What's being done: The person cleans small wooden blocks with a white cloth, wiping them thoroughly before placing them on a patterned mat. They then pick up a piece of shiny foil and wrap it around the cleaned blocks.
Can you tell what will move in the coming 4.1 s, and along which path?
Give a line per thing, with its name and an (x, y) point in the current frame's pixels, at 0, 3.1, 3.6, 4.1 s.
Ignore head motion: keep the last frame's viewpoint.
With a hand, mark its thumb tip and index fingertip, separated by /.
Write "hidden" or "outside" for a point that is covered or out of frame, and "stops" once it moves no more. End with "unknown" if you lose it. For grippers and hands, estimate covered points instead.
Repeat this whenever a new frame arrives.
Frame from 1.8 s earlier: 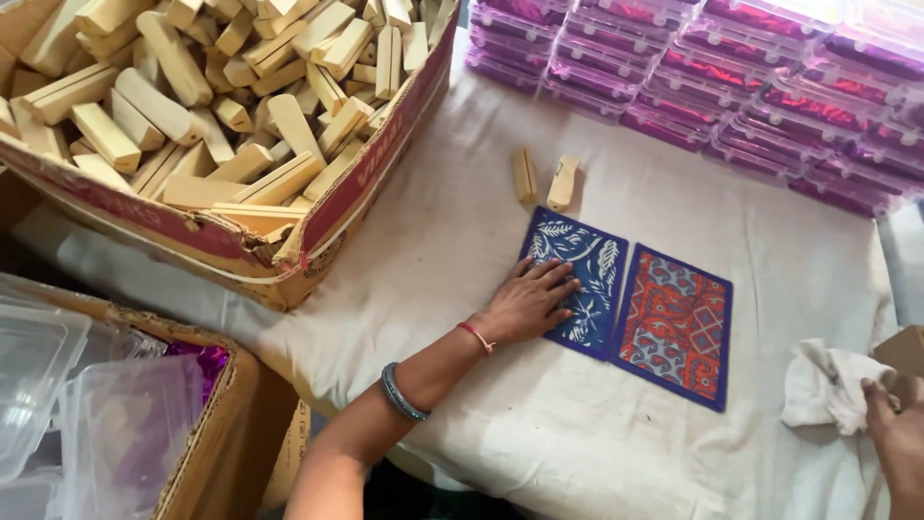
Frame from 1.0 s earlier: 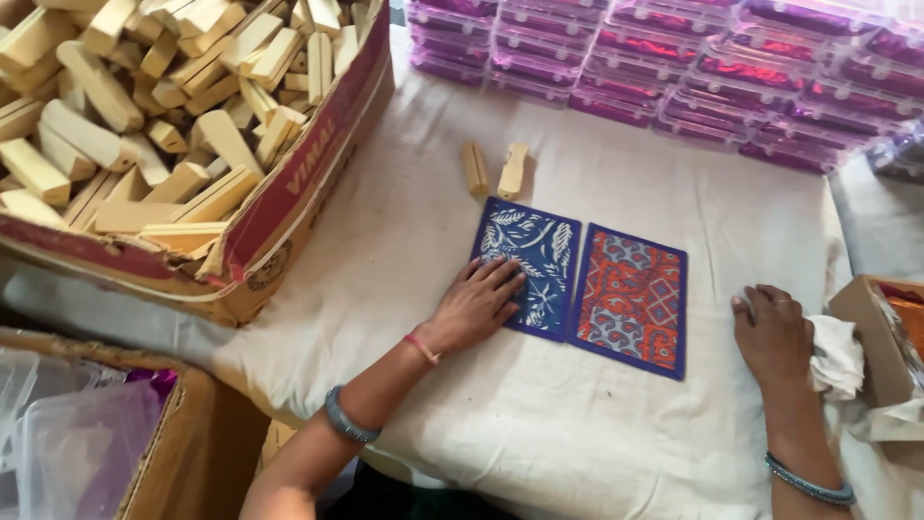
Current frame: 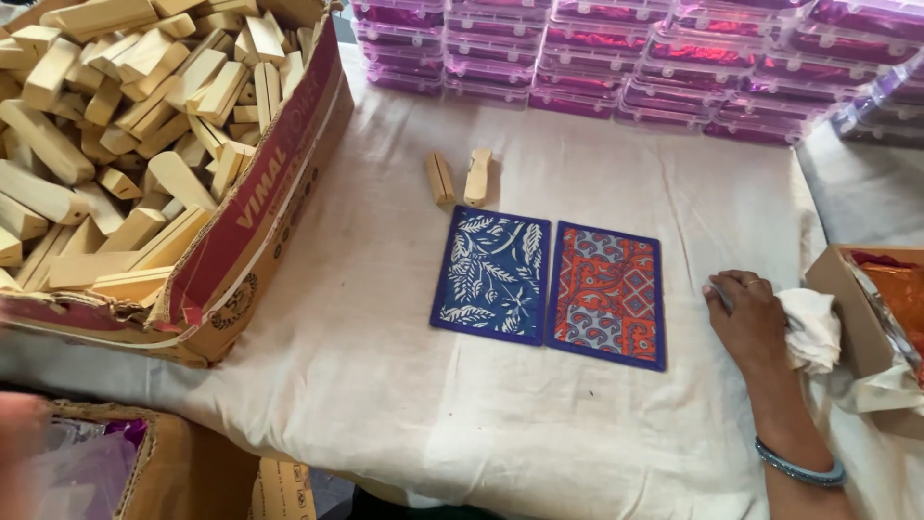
magenta and silver foil sheet: hidden (114, 442) (85, 476) (72, 437)
left hand: (116, 460)/(85, 377) (101, 433)/(81, 429) (85, 452)/(95, 442) (140, 419)/(110, 385)

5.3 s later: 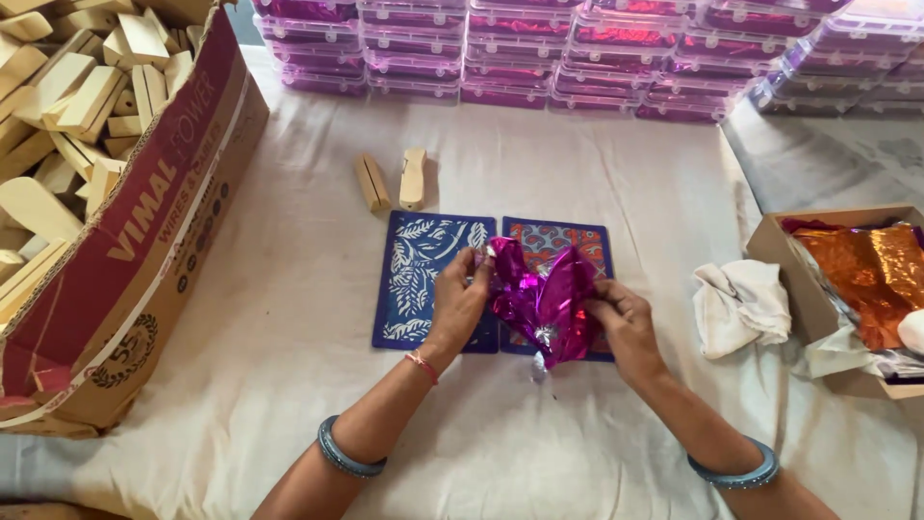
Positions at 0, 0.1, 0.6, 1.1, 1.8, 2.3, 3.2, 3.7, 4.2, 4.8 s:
magenta and silver foil sheet: (560, 303) (574, 298) (576, 291) (577, 296) (480, 251) (499, 261) (541, 277) (554, 301) (523, 279) (558, 260)
crumpled magenta foil piece: (514, 286) (507, 284) (463, 284) (514, 391) (499, 332) (493, 359) outside outside outside outside
left hand: (489, 258)/(490, 268) (477, 250)/(480, 262) (453, 249)/(457, 240) (561, 322)/(542, 271) (490, 265)/(490, 260) (491, 273)/(498, 273) (532, 299)/(527, 282) (538, 311)/(528, 291) (520, 298)/(519, 301) (494, 256)/(486, 238)
right hand: (591, 303)/(581, 292) (604, 297)/(595, 289) (612, 288)/(608, 277) (606, 297)/(598, 282) (541, 365)/(554, 314) (506, 363)/(481, 352) outside outside (516, 287)/(532, 243) (587, 258)/(580, 253)

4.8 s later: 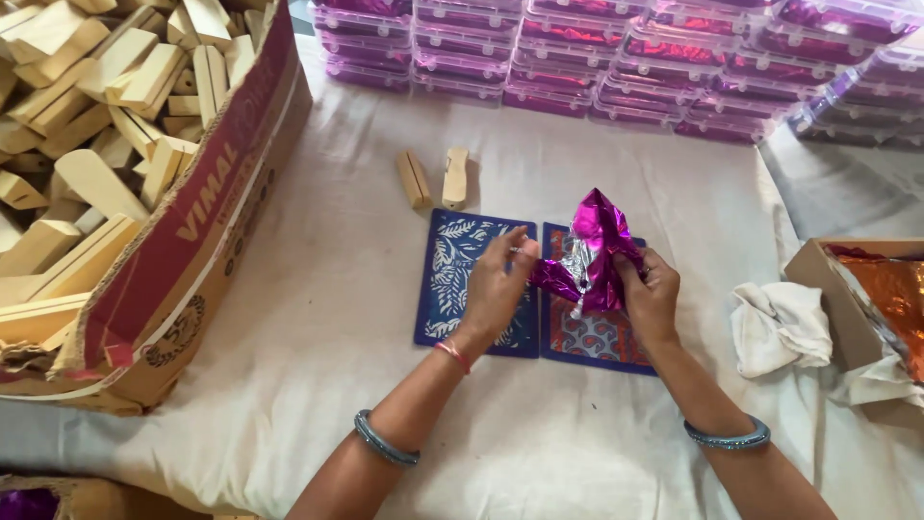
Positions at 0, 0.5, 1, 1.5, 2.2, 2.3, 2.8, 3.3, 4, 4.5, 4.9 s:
magenta and silver foil sheet: (589, 257) (563, 264) (569, 264) (601, 275) (566, 282) (567, 272) (548, 287) stops
left hand: (534, 247)/(523, 230) (582, 290)/(565, 274) (499, 236)/(509, 215) (539, 273)/(560, 258) (551, 341)/(562, 326) (548, 341)/(559, 326) (510, 245)/(496, 217) (529, 240)/(527, 204) (573, 277)/(561, 239) (566, 295)/(551, 242) (571, 302)/(550, 244)
right hand: (620, 257)/(613, 251) (589, 280)/(592, 274) (641, 254)/(635, 242) (652, 265)/(637, 239) (627, 278)/(614, 248) (580, 291)/(563, 267) (543, 312)/(540, 270) (537, 317)/(541, 265) (557, 300)/(562, 258) (589, 279)/(603, 246) (549, 225)/(552, 204)

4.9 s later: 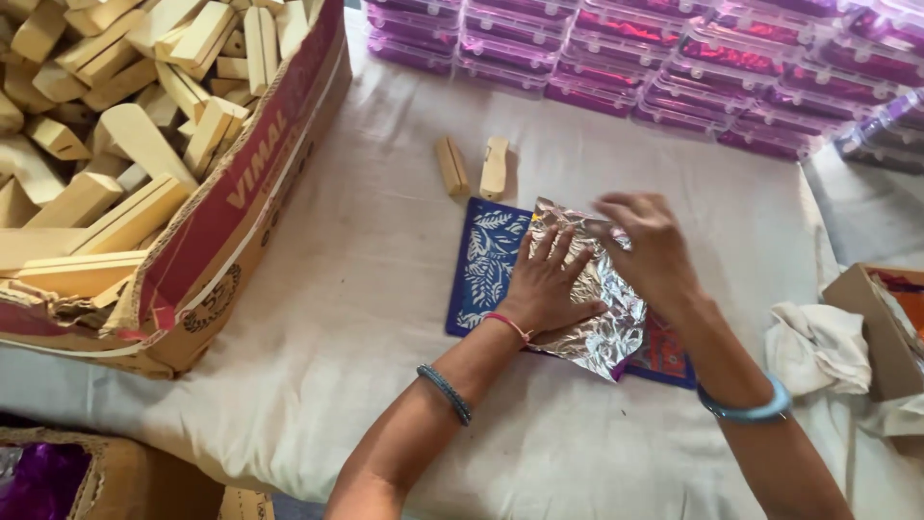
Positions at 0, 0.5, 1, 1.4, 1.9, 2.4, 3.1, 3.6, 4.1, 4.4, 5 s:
small pale wooden block: (494, 168) (497, 165) (586, 239) (601, 246) (606, 254) (610, 265) (609, 261) (613, 276) stops
magenta and silver foil sheet: (585, 293) (585, 291) (604, 295) (587, 287) (590, 289) (594, 295) (593, 300) (592, 306) (590, 317) stops
left hand: (607, 308)/(588, 245) (605, 307)/(590, 241) (606, 307)/(591, 244) (561, 275)/(564, 252) (566, 242)/(557, 199) (571, 274)/(585, 235) (585, 267)/(586, 212) (572, 270)/(592, 241) (567, 259)/(576, 252) (568, 258)/(578, 248) (569, 251)/(578, 243)
right hand: (595, 227)/(601, 205) (490, 180)/(512, 165) (611, 256)/(610, 224) (624, 270)/(619, 237) (636, 251)/(639, 231) (621, 274)/(622, 248) (643, 255)/(645, 247) (646, 284)/(643, 270) (626, 291)/(641, 257) (617, 296)/(622, 270) (617, 304)/(633, 271)

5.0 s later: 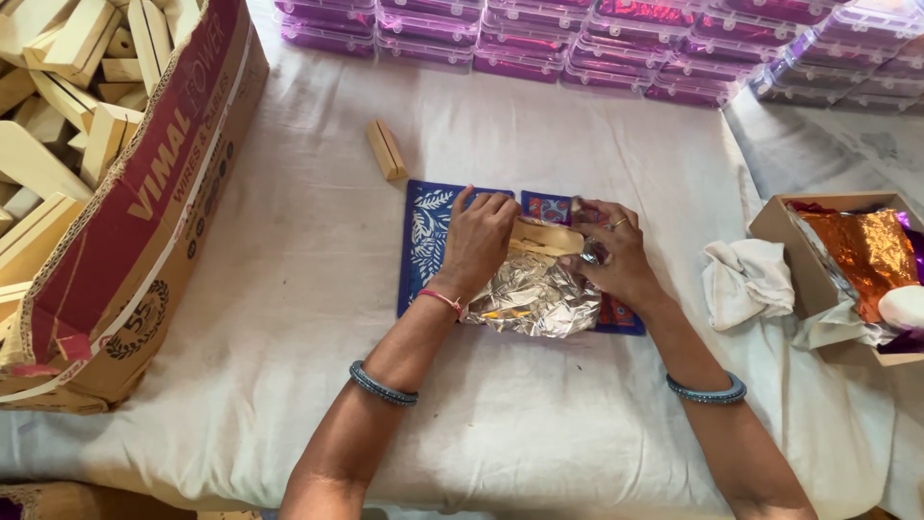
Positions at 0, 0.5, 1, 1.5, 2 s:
left hand: (509, 219)/(516, 211) (516, 230)/(520, 223) (510, 250)/(519, 239) (511, 252)/(507, 252) (514, 242)/(515, 202)
right hand: (562, 265)/(572, 231) (590, 236)/(605, 213) (608, 249)/(595, 240) (569, 251)/(576, 226) (566, 258)/(574, 220)

